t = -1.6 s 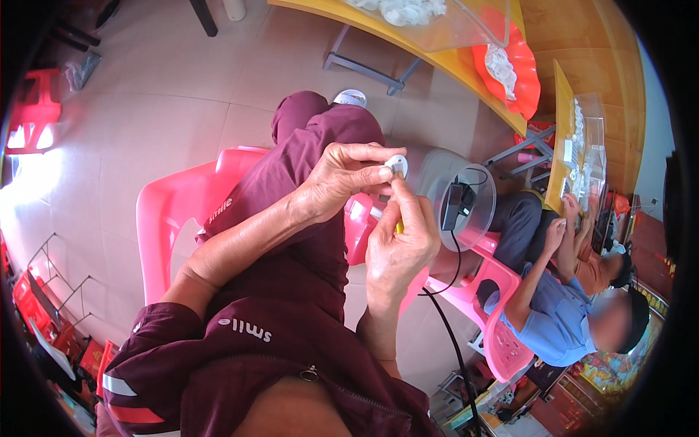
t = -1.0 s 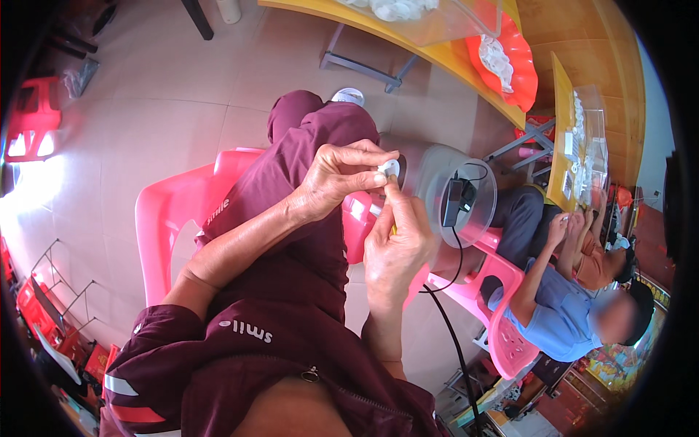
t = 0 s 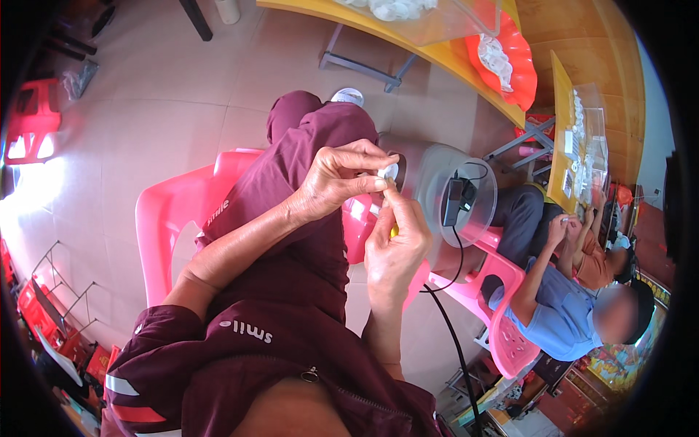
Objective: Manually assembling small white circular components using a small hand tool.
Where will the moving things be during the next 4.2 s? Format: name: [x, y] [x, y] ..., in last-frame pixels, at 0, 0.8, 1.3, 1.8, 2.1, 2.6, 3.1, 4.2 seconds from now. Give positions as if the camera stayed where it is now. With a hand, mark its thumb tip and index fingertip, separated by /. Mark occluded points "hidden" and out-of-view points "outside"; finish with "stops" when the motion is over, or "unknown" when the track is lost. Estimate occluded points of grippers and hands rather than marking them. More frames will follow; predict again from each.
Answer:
small white circular component: [389, 170] [392, 180] [381, 173] [377, 180] [377, 183] [378, 186] [370, 190] [370, 192]
small yellow-handled tool: [393, 223] [405, 224] [412, 228] [407, 228] [405, 231] [400, 229] [392, 229] [397, 233]
left hand: [383, 186]/[395, 161] [386, 192]/[402, 172] [364, 152]/[400, 163] [377, 155]/[393, 177] [379, 160]/[390, 185] [383, 160]/[379, 191] [378, 162]/[376, 193] [374, 160]/[375, 197]
right hand: [386, 204]/[388, 181] [402, 217]/[398, 195] [399, 215]/[401, 186] [398, 205]/[395, 185] [398, 205]/[395, 187] [393, 209]/[390, 192] [384, 213]/[379, 198] [388, 217]/[386, 197]

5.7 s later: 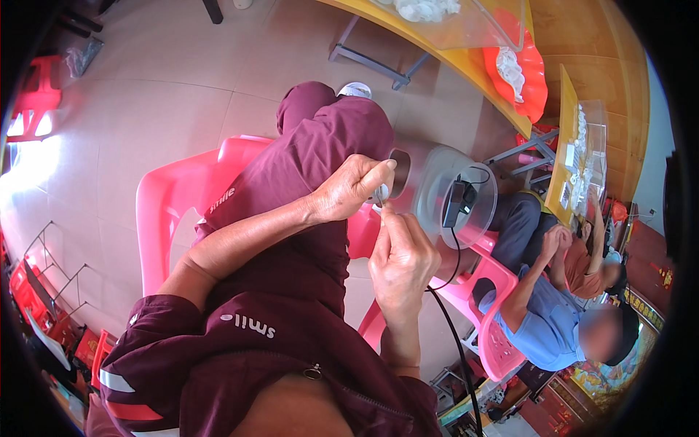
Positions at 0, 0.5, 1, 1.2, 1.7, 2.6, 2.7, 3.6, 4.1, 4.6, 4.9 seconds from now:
small yellow-handled tool: [390, 234] [396, 234] [390, 232] [389, 234] [398, 236] [382, 233] [381, 234] [401, 235] [404, 238] [400, 239] [398, 235]
right hand: [390, 224]/[385, 207] [391, 214]/[390, 200] [387, 221]/[386, 200] [385, 221]/[384, 199] [390, 212]/[391, 199] [378, 221]/[382, 203] [379, 219]/[382, 200] [394, 215]/[399, 199] [397, 219]/[400, 203] [393, 219]/[395, 203] [394, 218]/[392, 208]

